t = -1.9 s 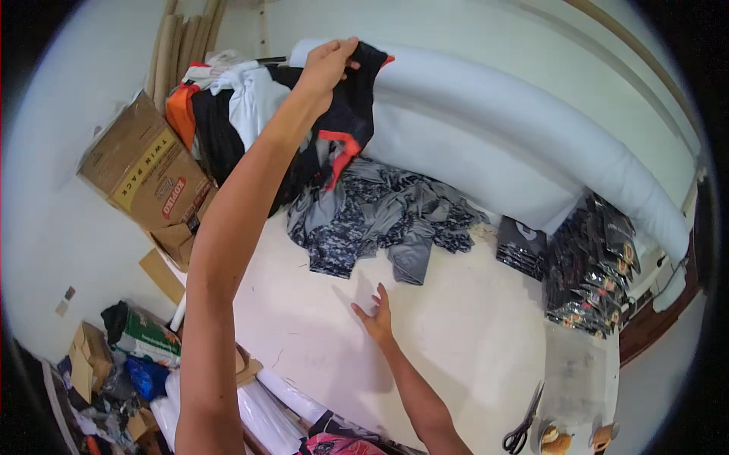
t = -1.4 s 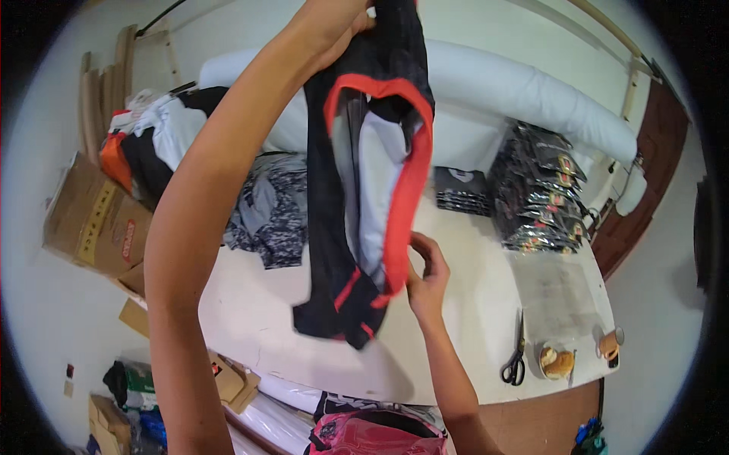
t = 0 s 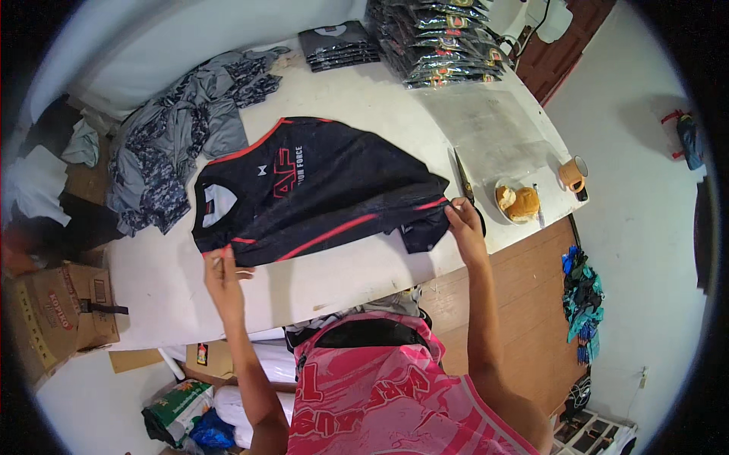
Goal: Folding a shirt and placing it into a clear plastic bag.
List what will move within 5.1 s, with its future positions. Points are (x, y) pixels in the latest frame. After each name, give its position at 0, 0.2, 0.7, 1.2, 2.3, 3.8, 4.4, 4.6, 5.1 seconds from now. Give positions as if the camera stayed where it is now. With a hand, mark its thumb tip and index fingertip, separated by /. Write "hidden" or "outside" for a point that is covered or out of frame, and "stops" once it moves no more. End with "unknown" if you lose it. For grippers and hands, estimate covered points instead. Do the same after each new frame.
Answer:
black sleeveless jersey with red trim: (325, 191) (327, 201) (326, 213) (313, 217) (311, 224) (282, 219) (296, 188) (311, 210) (306, 187)
left hand: (228, 251)/(231, 254) (194, 247)/(195, 251) (207, 252)/(205, 246) (186, 272)/(185, 268) (172, 280)/(171, 272) (53, 270)/(47, 261) (141, 128)/(130, 121) (232, 165)/(209, 143) (271, 244)/(251, 227)
right hand: (445, 208)/(449, 206) (452, 199)/(458, 200) (443, 226)/(452, 225) (446, 180)/(443, 171) (439, 251)/(435, 235) (589, 146)/(588, 133) (419, 58)/(429, 44) (369, 136)/(383, 99) (410, 248)/(424, 233)

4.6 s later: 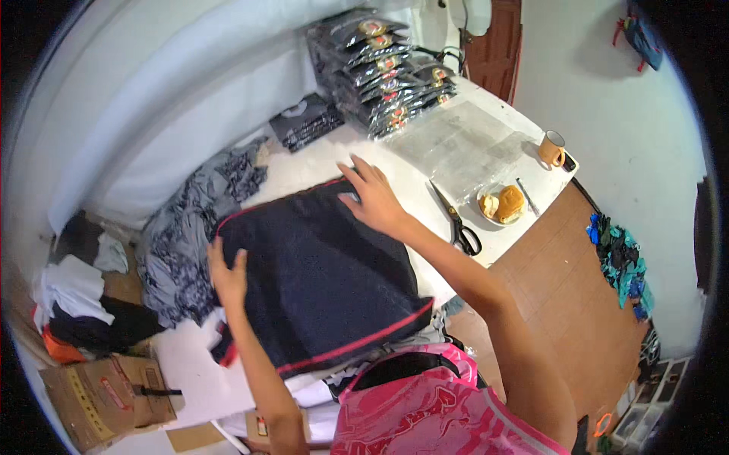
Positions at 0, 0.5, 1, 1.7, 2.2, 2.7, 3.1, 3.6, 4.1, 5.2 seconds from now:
black sleeveless jersey with red trim: (317, 275) (310, 256) (314, 257) (303, 258) (304, 263) (298, 271) (297, 272) (296, 273) (295, 274) (278, 283)
large black-handled scissors: (457, 222) (457, 222) (457, 222) (453, 237) (425, 295) (428, 293) (429, 290) (431, 289) (431, 289) (368, 264)
left hand: (242, 253)/(218, 239) (295, 312)/(274, 301) (416, 285)/(410, 274) (375, 277)/(383, 281) (370, 279)/(377, 279) (367, 276)/(375, 272) (370, 277)/(378, 274) (367, 277)/(374, 274) (368, 276)/(376, 273) (385, 278)/(390, 269)
right hand: (345, 198)/(345, 162) (417, 282)/(426, 265) (415, 267)/(414, 269) (465, 264)/(467, 255) (432, 325)/(452, 321) (448, 315)/(462, 307) (451, 310)/(463, 303) (452, 308)/(466, 300) (452, 308)/(465, 300) (389, 283)/(398, 284)

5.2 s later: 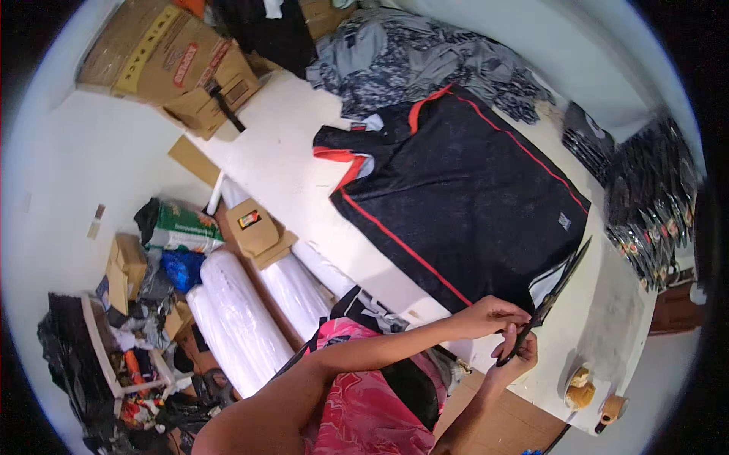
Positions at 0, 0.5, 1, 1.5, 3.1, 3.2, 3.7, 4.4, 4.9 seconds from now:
black sleeveless jersey with red trim: (461, 199) (464, 203) (487, 225) (498, 227) (465, 213) (461, 209) (462, 204) (483, 203) (500, 219)
large black-handled scissors: (543, 309) (514, 267) (555, 258) (525, 260) (430, 123) (427, 124) (435, 103) (377, 122) (538, 197)
left hand: (519, 321)/(525, 320) (400, 240)/(392, 217) (414, 205)/(417, 183) (397, 135)/(394, 117) (351, 213)/(347, 198) (350, 216)/(347, 200) (356, 220)/(357, 201) (394, 240)/(404, 223) (401, 273)/(413, 265)
right hand: (511, 325)/(512, 334) (499, 292)/(515, 289) (531, 279)/(542, 281) (508, 284)/(525, 283) (428, 142)/(432, 138) (424, 142)/(429, 137) (428, 123)/(435, 122) (382, 151)/(397, 147) (505, 221)/(514, 226)

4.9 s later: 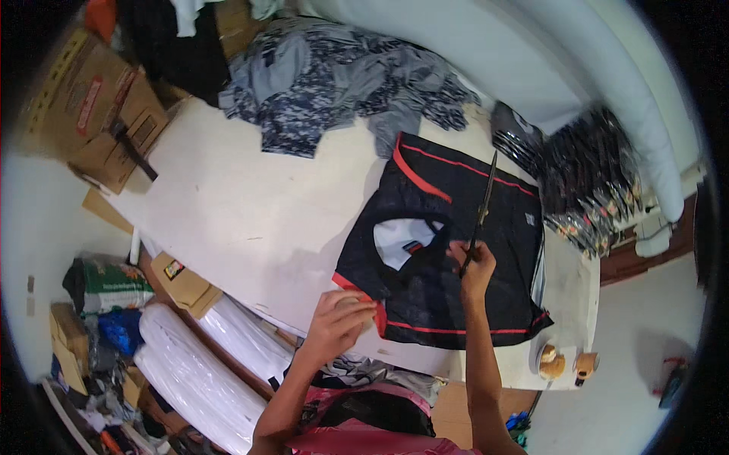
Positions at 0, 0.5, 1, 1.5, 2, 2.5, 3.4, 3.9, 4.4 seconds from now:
black sleeveless jersey with red trim: (450, 245) (466, 258) (462, 254) (456, 252) (458, 249) (446, 244) (426, 243) (439, 261) (442, 273)
large black-handled scissors: (483, 214) (468, 277) (453, 285) (450, 284) (449, 283) (454, 292) (506, 293) (520, 310) (520, 310)
left hand: (359, 318)/(372, 310) (374, 313)/(378, 301) (401, 283)/(397, 261) (411, 233)/(413, 227) (430, 233)/(422, 220) (308, 143)/(297, 129) (398, 304)/(405, 282) (439, 375)/(457, 349) (436, 368)/(455, 344)
right hand: (453, 243)/(461, 246) (447, 306)/(454, 315) (433, 313)/(440, 323) (430, 312)/(437, 323) (430, 312)/(436, 321) (428, 319)/(435, 328) (487, 312)/(488, 322) (496, 332)/(501, 334) (450, 375)/(467, 357)

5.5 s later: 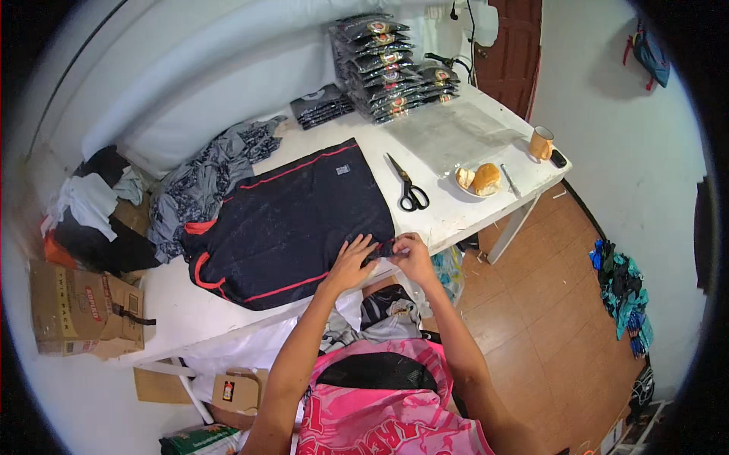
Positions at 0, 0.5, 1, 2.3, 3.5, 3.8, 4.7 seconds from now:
black sleeveless jersey with red trim: (296, 227) (299, 227) (288, 233) (291, 228) (285, 235) stops
left hand: (376, 261)/(375, 242) (398, 270)/(388, 237) (323, 215)/(315, 202) (266, 212)/(251, 199) (268, 270)/(246, 263) (237, 289)/(211, 289) (214, 278)/(194, 276)
right hand: (390, 260)/(396, 250) (408, 263)/(404, 248) (367, 215)/(364, 203) (318, 188)/(314, 168) (304, 196)/(319, 168) (315, 229)/(315, 209) (313, 224)/(312, 206)

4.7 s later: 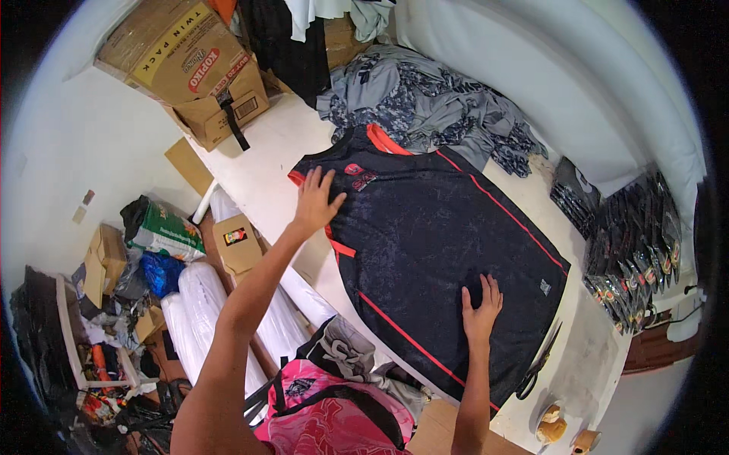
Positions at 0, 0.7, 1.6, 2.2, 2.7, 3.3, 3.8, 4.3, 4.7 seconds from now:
black sleeveless jersey with red trim: (439, 256) (440, 255) (422, 243) (406, 236) (422, 245) (412, 241) (406, 243) (420, 243) (421, 237)
left hand: (344, 196)/(330, 169) (368, 227)/(359, 205) (352, 265)/(339, 247) (344, 274)/(333, 261) (312, 242)/(310, 231) (300, 185)/(299, 174) (298, 182)/(295, 172) (300, 183)/(297, 176) (299, 184)/(297, 179)
right hand: (467, 291)/(485, 276) (494, 369)/(514, 349) (410, 168)/(409, 165) (391, 159)/(393, 154) (401, 150)/(402, 146) (492, 315)/(534, 306) (471, 195)/(481, 168) (373, 137)/(379, 134) (376, 130)/(381, 127)

